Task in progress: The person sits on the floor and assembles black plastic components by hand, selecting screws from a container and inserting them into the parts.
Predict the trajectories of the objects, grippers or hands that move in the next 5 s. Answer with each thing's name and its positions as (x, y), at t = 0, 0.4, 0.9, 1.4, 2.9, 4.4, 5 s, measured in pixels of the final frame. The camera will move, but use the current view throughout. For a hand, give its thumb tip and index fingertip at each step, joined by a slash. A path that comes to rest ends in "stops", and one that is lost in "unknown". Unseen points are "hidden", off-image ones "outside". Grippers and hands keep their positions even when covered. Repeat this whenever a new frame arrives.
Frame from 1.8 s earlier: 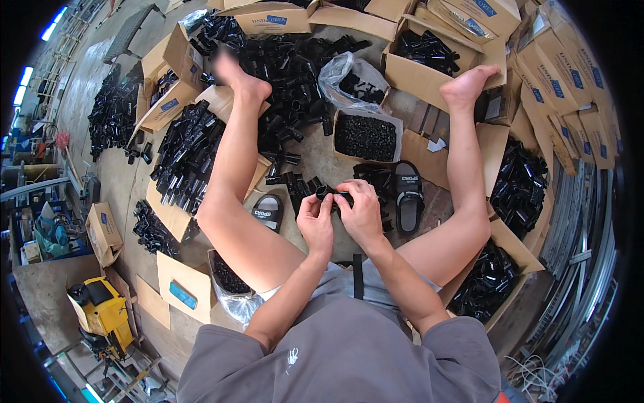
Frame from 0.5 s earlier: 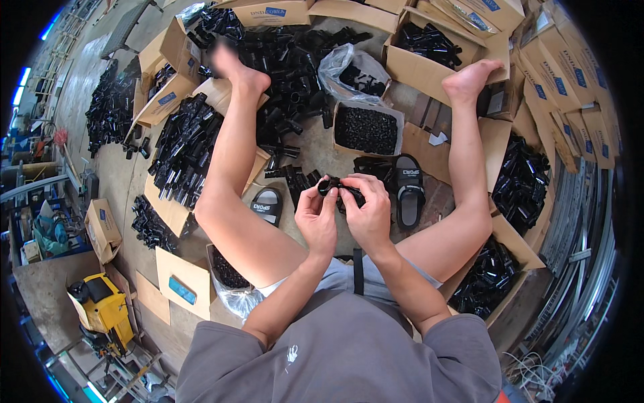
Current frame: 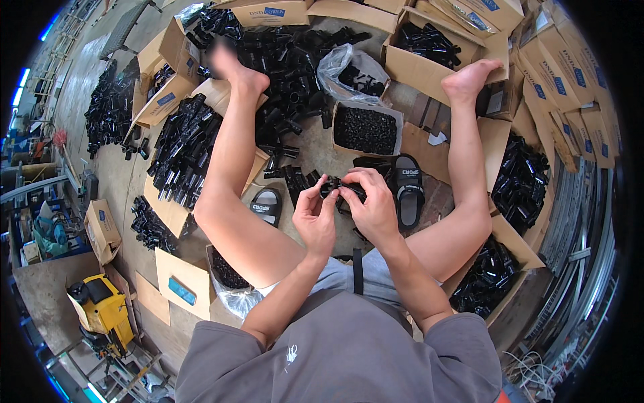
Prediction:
left hand: (333, 193)/(325, 184) (333, 194)/(327, 187) (336, 192)/(330, 187) (336, 194)/(329, 185) (339, 191)/(331, 190) (340, 191)/(337, 188) (319, 180)/(327, 170)
right hand: (344, 189)/(347, 182) (345, 190)/(348, 182) (348, 192)/(350, 183) (347, 193)/(350, 186) (348, 200)/(353, 194) (350, 195)/(354, 188) (367, 180)/(350, 179)

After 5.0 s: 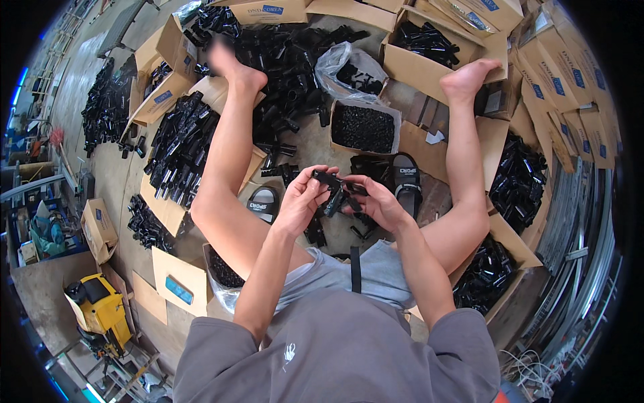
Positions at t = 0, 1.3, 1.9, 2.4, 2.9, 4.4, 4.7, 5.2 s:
black multi-way pipe joint assembly: (337, 189) (335, 196) (326, 194) (296, 178) (294, 183) (336, 199) (341, 197) (346, 192)
left hand: (318, 178)/(326, 168) (335, 205)/(332, 194) (331, 203)/(336, 201) (288, 181)/(302, 173) (291, 199)/(309, 177) (356, 228)/(353, 204) (356, 225)/(354, 207) (352, 221)/(348, 206)
right hand: (367, 178)/(349, 176) (347, 212)/(349, 198) (341, 207)/(340, 192) (356, 136)/(354, 129) (343, 127)/(341, 122) (359, 210)/(359, 204) (358, 210)/(359, 202) (356, 208)/(352, 204)

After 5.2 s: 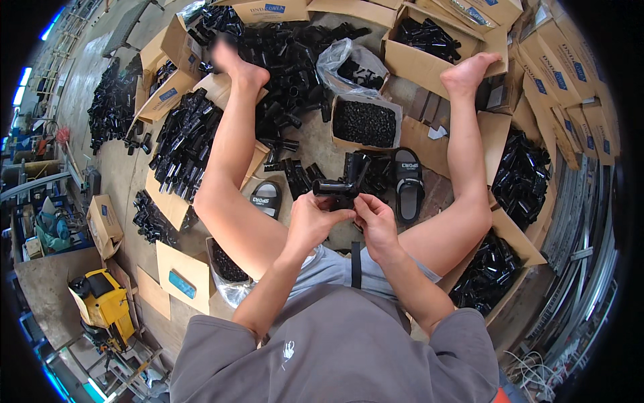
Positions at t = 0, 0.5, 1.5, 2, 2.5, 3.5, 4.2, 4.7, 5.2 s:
black multi-way pipe joint assembly: (344, 184) (344, 182) (304, 173) (301, 168) (307, 157) (317, 156) (320, 161) (344, 170) (345, 169)
left hand: (350, 213)/(346, 198) (343, 198)/(334, 179) (311, 188)/(304, 182) (303, 184)/(296, 177) (312, 175)/(298, 164) (317, 178)/(302, 162) (318, 179)/(309, 168) (333, 188)/(334, 174) (338, 189)/(335, 174)
right hand: (355, 200)/(351, 196) (349, 194)/(342, 193) (366, 129)/(368, 128) (363, 121)/(365, 119) (323, 167)/(322, 161) (323, 168)/(321, 169) (324, 170)/(327, 169) (353, 176)/(359, 145) (349, 189)/(342, 178)

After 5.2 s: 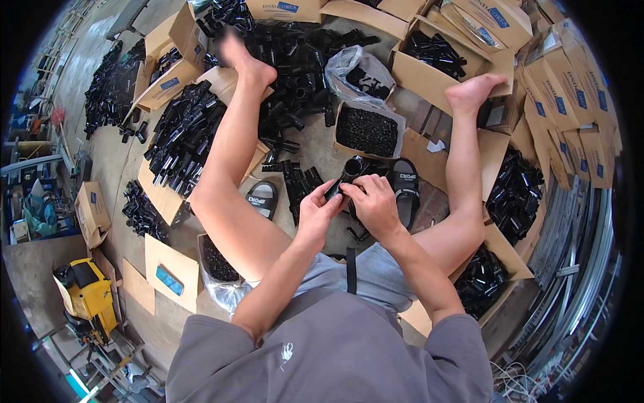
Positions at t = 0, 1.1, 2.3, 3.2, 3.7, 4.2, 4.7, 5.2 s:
left hand: (339, 196)/(336, 180) (343, 201)/(339, 186) (341, 205)/(337, 189) (310, 188)/(310, 183) (305, 168)/(301, 166) (292, 171)/(287, 170) (336, 204)/(327, 195) (328, 194)/(327, 191)
right hand: (350, 196)/(345, 185) (350, 199)/(349, 190) (346, 203)/(347, 193) (465, 74)/(476, 66) (410, 219)/(414, 210) (470, 239)/(485, 223) (444, 212)/(452, 205) (377, 219)/(385, 214)

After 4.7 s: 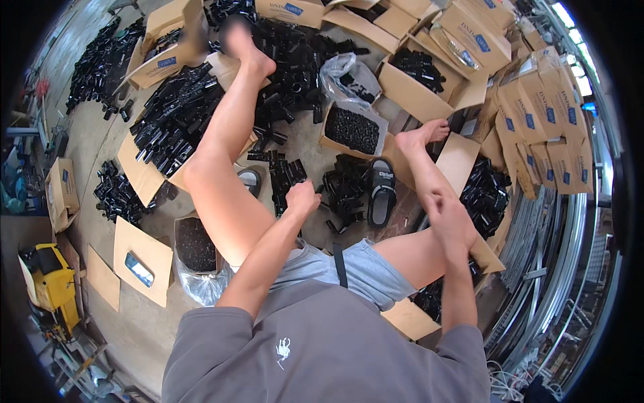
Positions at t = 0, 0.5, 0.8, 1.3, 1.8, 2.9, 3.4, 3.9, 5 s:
black pipe joint half: hidden (317, 185) (325, 171) (314, 188) (317, 194) (325, 198) (322, 183) (306, 167) (303, 159)
black pipe joint half: hidden hidden hidden hidden hidden (353, 200) (350, 194) (335, 174) (319, 144)
left hand: (319, 195)/(309, 188) (312, 186)/(310, 183) (325, 178)/(327, 167) (322, 195)/(328, 184) (324, 201)/(322, 191) (330, 213)/(333, 195) (337, 204)/(341, 188) (321, 182)/(320, 176) (311, 158)/(315, 156)
right hand: (426, 198)/(433, 193) (357, 212)/(363, 210) (351, 215)/(357, 218) (364, 210)/(365, 209) (359, 211)/(364, 212) (359, 194)/(359, 192) (360, 191)/(358, 191) (353, 154)/(348, 163) (349, 130)/(351, 126)

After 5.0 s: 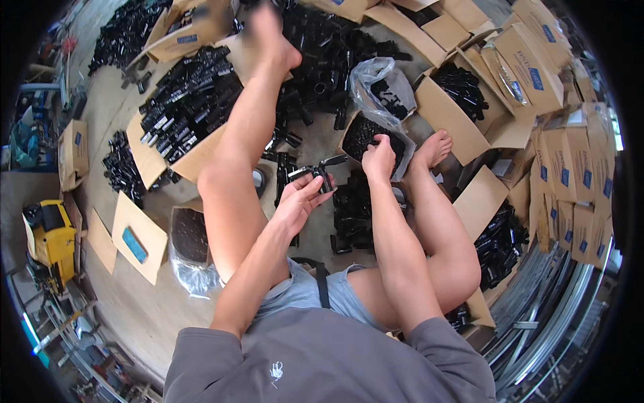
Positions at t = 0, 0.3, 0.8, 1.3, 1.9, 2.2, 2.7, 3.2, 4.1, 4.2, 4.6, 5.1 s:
black pipe joint half: (310, 176) (296, 175) (268, 174) (267, 174) (302, 184) (301, 173) (291, 151) (299, 149) (285, 137) stops
black pipe joint half: (332, 162) (318, 157) (310, 167) (311, 173) (313, 178) (308, 170) (305, 140) (309, 136) (312, 135) stops
small black screw: hidden (332, 171) (297, 179) hidden hidden hidden hidden hidden hidden hidden hidden hidden
left hand: (319, 177)/(325, 174) (301, 179)/(312, 171) (289, 191)/(291, 183) (292, 194)/(290, 184) (297, 187)/(300, 176) (300, 178)/(307, 172) (295, 153)/(295, 152) (297, 151)/(299, 147) (301, 153)/(294, 141) stops
right hand: (371, 147)/(375, 142) (340, 171)/(345, 166) (301, 184)/(305, 178) (301, 185)/(302, 178) (318, 182)/(308, 181) (314, 174)/(310, 169) (368, 140)/(371, 134) (370, 136)/(374, 133) (305, 144)/(309, 139) stops

